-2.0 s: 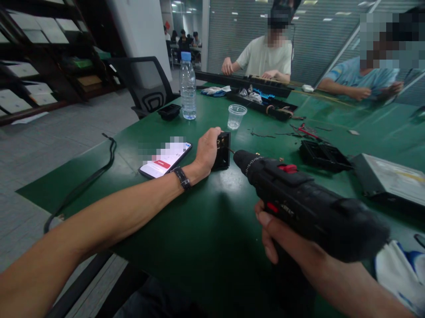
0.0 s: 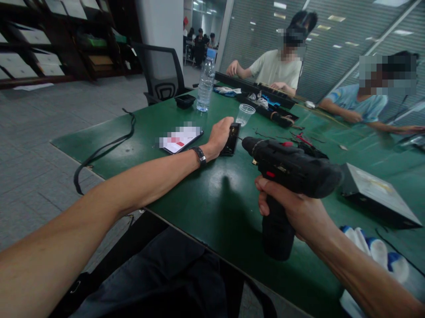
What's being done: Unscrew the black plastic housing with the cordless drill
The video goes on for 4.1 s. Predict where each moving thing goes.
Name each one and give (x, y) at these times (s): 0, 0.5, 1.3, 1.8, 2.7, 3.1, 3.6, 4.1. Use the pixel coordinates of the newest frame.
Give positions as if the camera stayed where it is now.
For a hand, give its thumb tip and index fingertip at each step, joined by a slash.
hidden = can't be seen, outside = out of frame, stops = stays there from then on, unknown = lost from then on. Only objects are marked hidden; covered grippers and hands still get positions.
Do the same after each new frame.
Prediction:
black and red cordless drill: (284, 179) (287, 178) (276, 170) (285, 175) (291, 183) (292, 183) (289, 181) (289, 181)
right hand: (257, 182)/(263, 200) (259, 186)/(269, 196) (248, 176)/(254, 187) (256, 181)/(260, 192) (260, 188)/(271, 200) (260, 189)/(273, 205) (259, 189)/(268, 203) (259, 188)/(269, 208)

